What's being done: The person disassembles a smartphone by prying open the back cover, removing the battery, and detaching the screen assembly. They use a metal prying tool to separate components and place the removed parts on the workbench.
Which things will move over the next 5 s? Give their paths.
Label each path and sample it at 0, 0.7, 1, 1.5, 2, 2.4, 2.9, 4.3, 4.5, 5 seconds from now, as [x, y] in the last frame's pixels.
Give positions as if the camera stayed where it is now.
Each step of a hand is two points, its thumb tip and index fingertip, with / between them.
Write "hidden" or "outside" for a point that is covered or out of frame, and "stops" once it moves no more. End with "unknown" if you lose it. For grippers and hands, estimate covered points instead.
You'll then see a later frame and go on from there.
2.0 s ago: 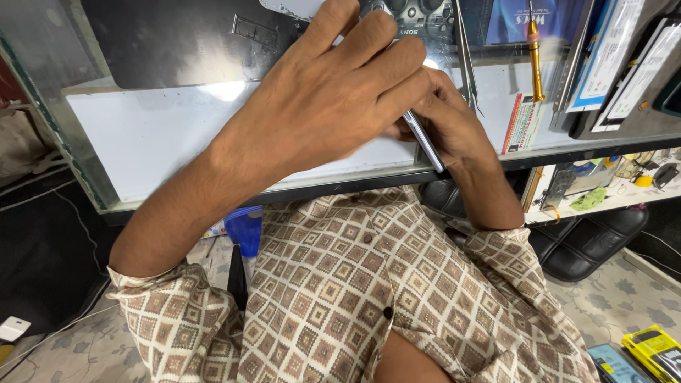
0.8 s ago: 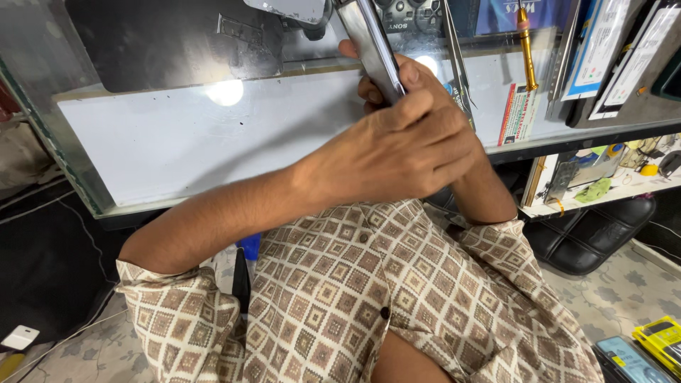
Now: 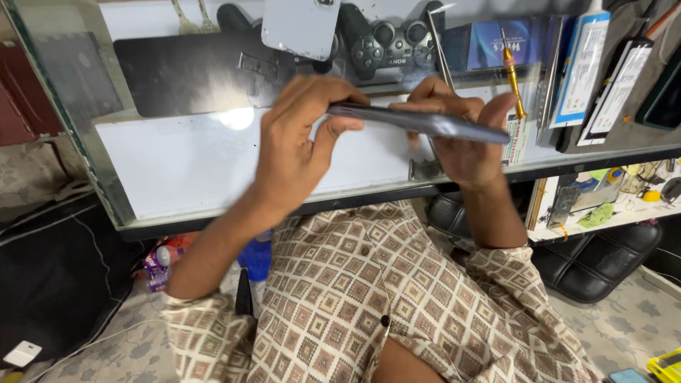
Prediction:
smartphone with cracked screen: [417, 121] [385, 108] [390, 101] [411, 114] [423, 134] [420, 153] [402, 131] [419, 131] [421, 133] [416, 127]
silver-edged phone midframe housing: [417, 124] [385, 108] [390, 101] [411, 117] [423, 137] [421, 172] [423, 195] [410, 181] [405, 180] [404, 173]
left hand: [358, 119]/[351, 106] [388, 146]/[341, 128] [357, 102]/[336, 80] [383, 120]/[351, 113] [391, 133]/[357, 120] [426, 201]/[389, 153] [458, 220]/[404, 187] [434, 210]/[372, 165] [426, 208]/[367, 165] [436, 197]/[380, 160]
right hand: [502, 100]/[411, 108] [444, 130]/[376, 101] [431, 123]/[384, 96] [399, 127]/[400, 101] [397, 137]/[417, 123] [382, 153]/[395, 131] [396, 162]/[399, 136] [414, 147]/[423, 126] [406, 150]/[420, 126] [399, 140]/[422, 117]

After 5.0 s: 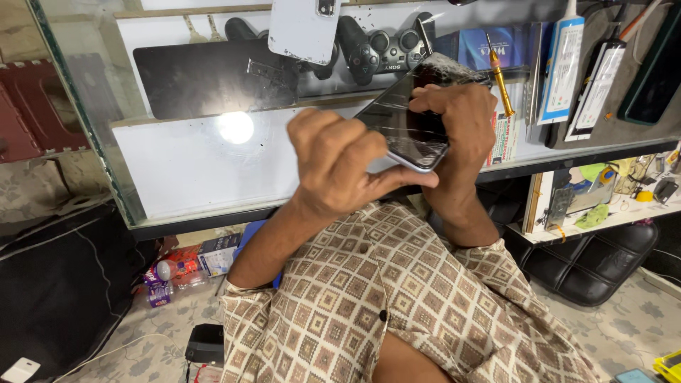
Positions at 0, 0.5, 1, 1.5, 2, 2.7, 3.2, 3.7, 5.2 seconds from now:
smartphone with cracked screen: [413, 115] [412, 114] [403, 128] [399, 139] [392, 115] [404, 105] [421, 82] [417, 79] [407, 88]
silver-edged phone midframe housing: [402, 161] [420, 159] [402, 138] [400, 145] [395, 117] [406, 104] [421, 80] [411, 74] [327, 86]
left hand: [436, 184]/[379, 149] [407, 145]/[404, 149] [366, 123]/[350, 122] [366, 123]/[341, 105] [361, 102]/[332, 65] [400, 184]/[414, 158] [382, 184]/[387, 136] [362, 170]/[371, 134] [330, 150]/[305, 121]
right hand: [397, 128]/[418, 106] [384, 134]/[415, 100] [451, 199]/[391, 109] [432, 173]/[364, 120] [437, 103]/[364, 109] [449, 120]/[376, 81] [438, 123]/[407, 56] [414, 116]/[411, 56] [452, 93]/[404, 78]

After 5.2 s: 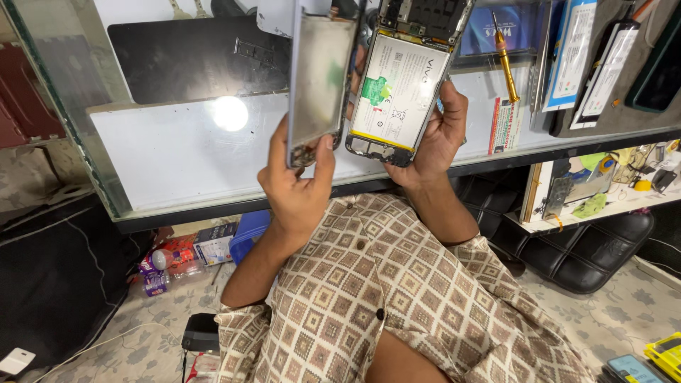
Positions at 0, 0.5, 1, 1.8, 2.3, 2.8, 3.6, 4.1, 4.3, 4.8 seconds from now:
smartphone with cracked screen: [406, 74] [400, 80] [394, 84] [377, 93] [366, 97] [356, 112] [355, 116] [357, 120] stops
silver-edged phone midframe housing: [321, 74] [174, 44] [175, 44] [137, 34] [136, 42] stops
metal motherboard shield plate: [428, 15] [415, 20] [403, 27] [382, 39] [368, 48] [360, 65] [356, 71] [359, 77] [357, 75] [315, 61]
left hand: [325, 141]/[298, 110] [208, 92]/[138, 61] [200, 94]/[122, 66] [159, 93]/[102, 47] [350, 139]/[295, 54] [339, 106]/[339, 41] [310, 76]/[331, 41] [314, 81]/[333, 53] [312, 80]/[332, 48] [297, 68]/[306, 22]
right hand: [454, 81]/[404, 64] [443, 82]/[388, 49] [431, 86]/[380, 63] [412, 95]/[366, 78] [391, 117]/[366, 83] [362, 152]/[356, 102] [361, 156]/[352, 112] stops

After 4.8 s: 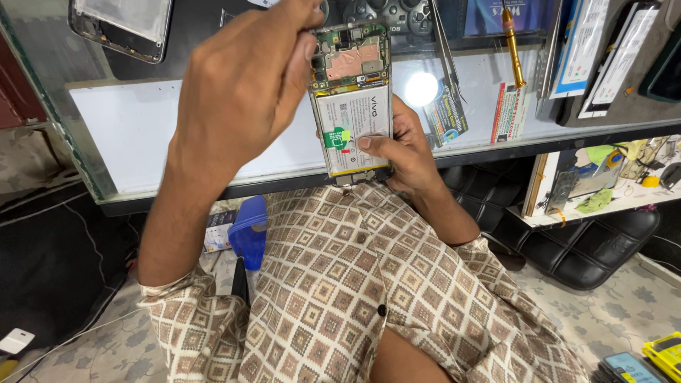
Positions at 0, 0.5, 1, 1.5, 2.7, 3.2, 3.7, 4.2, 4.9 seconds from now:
smartphone with cracked screen: [354, 107] [352, 109] [371, 96] [361, 111] [383, 62] [379, 77] [399, 84] [388, 80] [337, 90]
metal motherboard shield plate: [317, 41] [258, 20] [222, 89] [228, 76] stops
left hand: [299, 47]/outside outside/[235, 12] [203, 77]/[190, 56] [366, 106]/[358, 90] [342, 128]/[333, 88] [407, 166]/[376, 118] [436, 166]/[408, 125] [397, 142]/[374, 111] [268, 85]/[265, 67]
right hand: [365, 146]/[350, 100] [367, 149]/[350, 104] [376, 135]/[364, 87] [367, 146]/[361, 108] [432, 89]/[399, 59] [396, 75]/[353, 37] [426, 79]/[335, 51] [398, 86]/[361, 42] [374, 112]/[392, 79]

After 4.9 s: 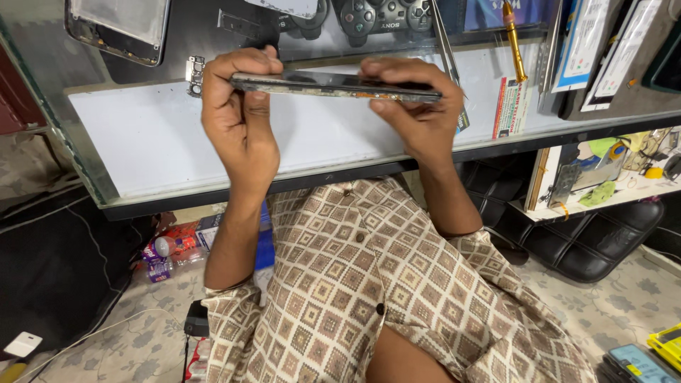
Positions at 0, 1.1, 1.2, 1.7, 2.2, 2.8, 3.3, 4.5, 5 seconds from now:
smartphone with cracked screen: [335, 86] [354, 109] [355, 109] [362, 121] [373, 89] [374, 97] [358, 78] [364, 75] [336, 71]
left hand: [266, 82]/[262, 64] [334, 156]/[252, 72] [334, 156]/[252, 74] [303, 128]/[294, 127] [332, 153]/[322, 159] [341, 161]/[322, 175] [340, 130]/[330, 159] [352, 130]/[341, 156] [339, 129]/[305, 134]
right hand: [373, 108]/[390, 74] [490, 200]/[470, 43] [491, 200]/[472, 43] [473, 175]/[473, 32] [385, 111]/[371, 53] [393, 131]/[357, 68] [388, 92]/[351, 57] [395, 84]/[356, 57] [379, 90]/[411, 21]

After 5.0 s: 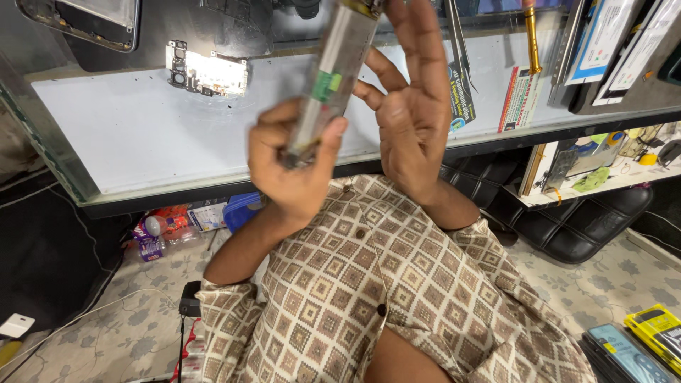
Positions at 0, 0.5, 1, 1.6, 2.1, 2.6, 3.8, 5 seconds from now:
smartphone with cracked screen: [338, 64] [348, 65] [348, 65] [363, 70] [349, 54] [326, 87] [285, 93] [298, 98]
left hand: [341, 130]/[303, 135] [333, 128]/[307, 86] [339, 128]/[326, 107] [352, 138]/[338, 109] [324, 125]/[326, 98] [263, 112]/[319, 76] [289, 180]/[283, 65] [304, 183]/[297, 109]
right hand: [389, 91]/[427, 10] [374, 88]/[422, 18] [384, 75]/[436, 14] [354, 83]/[369, 75] [385, 96]/[430, 21] [364, 103]/[380, 44] [312, 151]/[316, 134] [318, 139]/[319, 125]

